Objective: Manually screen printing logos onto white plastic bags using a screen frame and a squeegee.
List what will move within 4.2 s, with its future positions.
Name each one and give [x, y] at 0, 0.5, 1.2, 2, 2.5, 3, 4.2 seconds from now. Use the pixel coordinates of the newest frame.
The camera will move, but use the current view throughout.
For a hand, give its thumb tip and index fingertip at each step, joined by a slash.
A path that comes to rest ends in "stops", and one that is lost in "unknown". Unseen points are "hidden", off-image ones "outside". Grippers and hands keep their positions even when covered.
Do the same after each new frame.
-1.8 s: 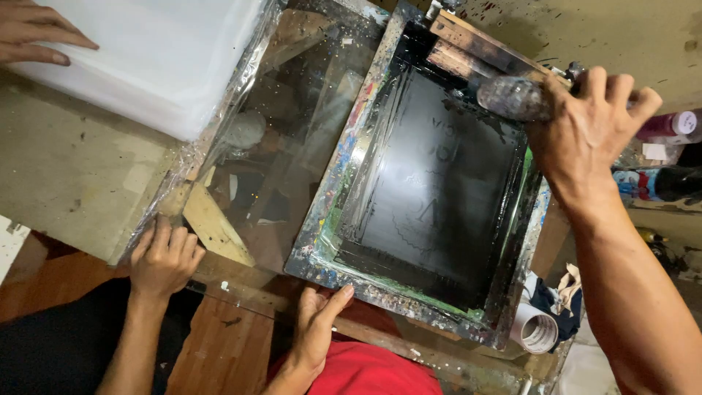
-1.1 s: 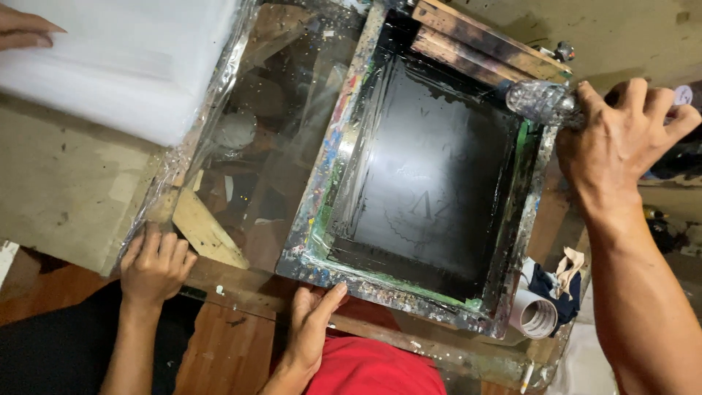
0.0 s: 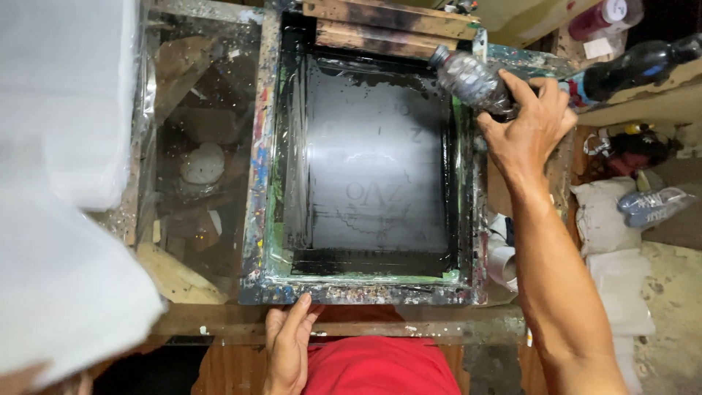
clear plastic bottle with blue cap: [475, 83] [561, 80] [555, 90] stops
wooden squeegee: [386, 24] [386, 24] [386, 24] [384, 67] [384, 30] [385, 40] [425, 250]
left hand: [304, 300]/[284, 322] [303, 298]/[280, 321] [305, 297]/[284, 322] [305, 297]/[291, 318] [304, 296]/[292, 313] [307, 303]/[299, 312] [301, 312]/[299, 301]
right hand: [482, 116]/[502, 74] [525, 89]/[581, 91] [434, 73]/[458, 33] [378, 85]/[379, 63] [378, 52]/[377, 24] [383, 66]/[379, 34] [416, 276]/[414, 252]

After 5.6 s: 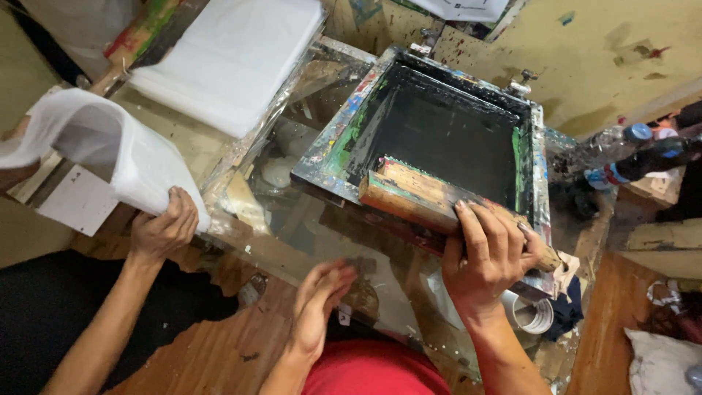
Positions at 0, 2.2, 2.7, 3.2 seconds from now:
wooden squeegee: [455, 214] [481, 180] [506, 183] [519, 187]
paint-stained screen printing frame: [441, 154] [458, 136] [465, 128] [470, 129]
left hand: [337, 274]/[345, 264] [385, 310]/[378, 295] [368, 270]/[387, 287] [398, 274]/[382, 255]
right hand: [472, 226]/[460, 207] [469, 192]/[485, 168] [484, 181]/[512, 157] [491, 171]/[512, 162]

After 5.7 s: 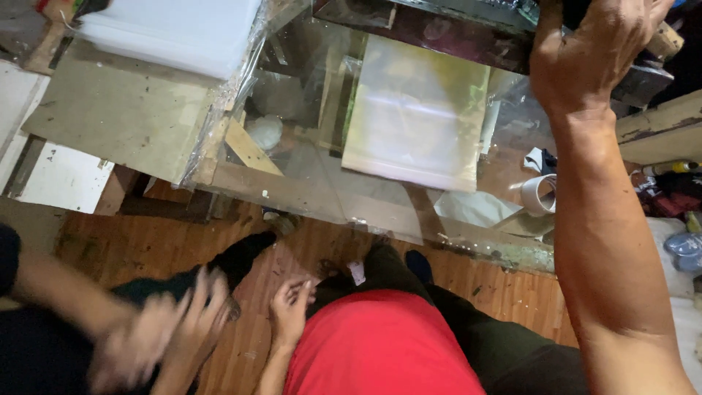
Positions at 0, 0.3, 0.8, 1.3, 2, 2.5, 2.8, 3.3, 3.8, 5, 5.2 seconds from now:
wooden squeegee: hidden [601, 12] outside outside outside outside outside outside outside [534, 12] [519, 48]
paint-stained screen printing frame: hidden [483, 17] [484, 2] outside outside outside outside outside outside outside outside
stack of translucent plastic bags: [417, 113] [417, 113] [417, 113] [417, 113] [420, 108] [419, 109] [419, 109] [418, 104] [419, 106] [442, 79] [442, 79]
left hand: [307, 283]/[309, 283] [338, 215]/[326, 201] [342, 176]/[326, 167] [339, 117]/[328, 107] [372, 57]/[363, 48] [373, 129]/[345, 82] [361, 168]/[345, 102] [358, 162]/[352, 104] [356, 164]/[351, 107] [386, 95]/[374, 68] [383, 113]/[366, 116]

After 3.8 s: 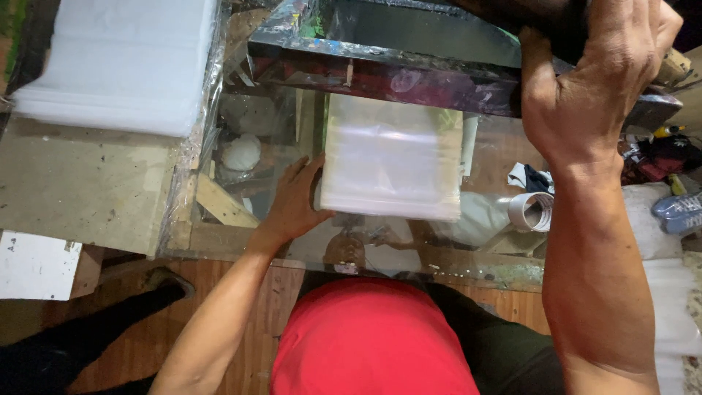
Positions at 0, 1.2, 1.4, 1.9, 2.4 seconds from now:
wooden squeegee: [570, 22] [501, 96] [489, 122] [445, 147] [416, 169]
paint-stained screen printing frame: [444, 42] [426, 66] [423, 74] [406, 92] [400, 101]
stack of translucent plastic bags: [393, 151] [409, 187] [409, 187] hidden hidden
left hand: [335, 215]/[322, 157] [352, 195]/[337, 150] [353, 199]/[336, 200] [345, 223]/[332, 228] [342, 222]/[334, 219]
right hand: [527, 34]/outside [501, 107]/[511, 78] [488, 132]/[493, 106] [438, 163]/[435, 135] [409, 187]/[400, 157]

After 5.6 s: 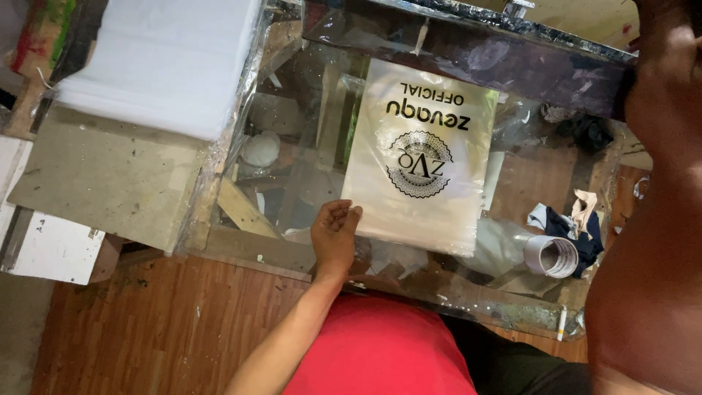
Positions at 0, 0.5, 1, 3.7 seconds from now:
left hand: [357, 209]/[352, 205] [365, 214]/[368, 221] [370, 220]/[369, 211] [354, 178]/[352, 191]
right hand: [660, 68]/[627, 4] [661, 58]/[635, 10] outside outside

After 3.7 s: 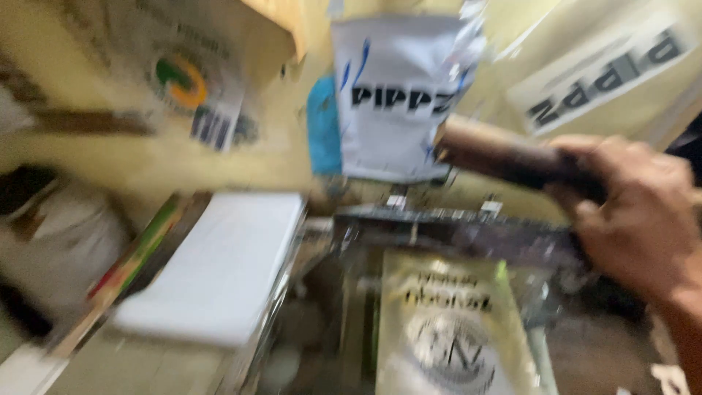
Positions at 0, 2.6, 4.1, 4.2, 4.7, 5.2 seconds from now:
wooden squeegee: [554, 170] [536, 193] [463, 235] [456, 231] [472, 313] [501, 389]
paint-stained screen printing frame: [461, 236] [460, 247] [454, 319] stops
translucent plastic bag with logo: [455, 329] [162, 353] [168, 327] stops
left hand: [387, 371]/[387, 388] outside outside outside outside outside
right hand: [553, 189]/[552, 147] [549, 220]/[550, 183] [459, 251]/[448, 230] [451, 246]/[441, 228] [468, 323]/[453, 306] outside/[477, 370]

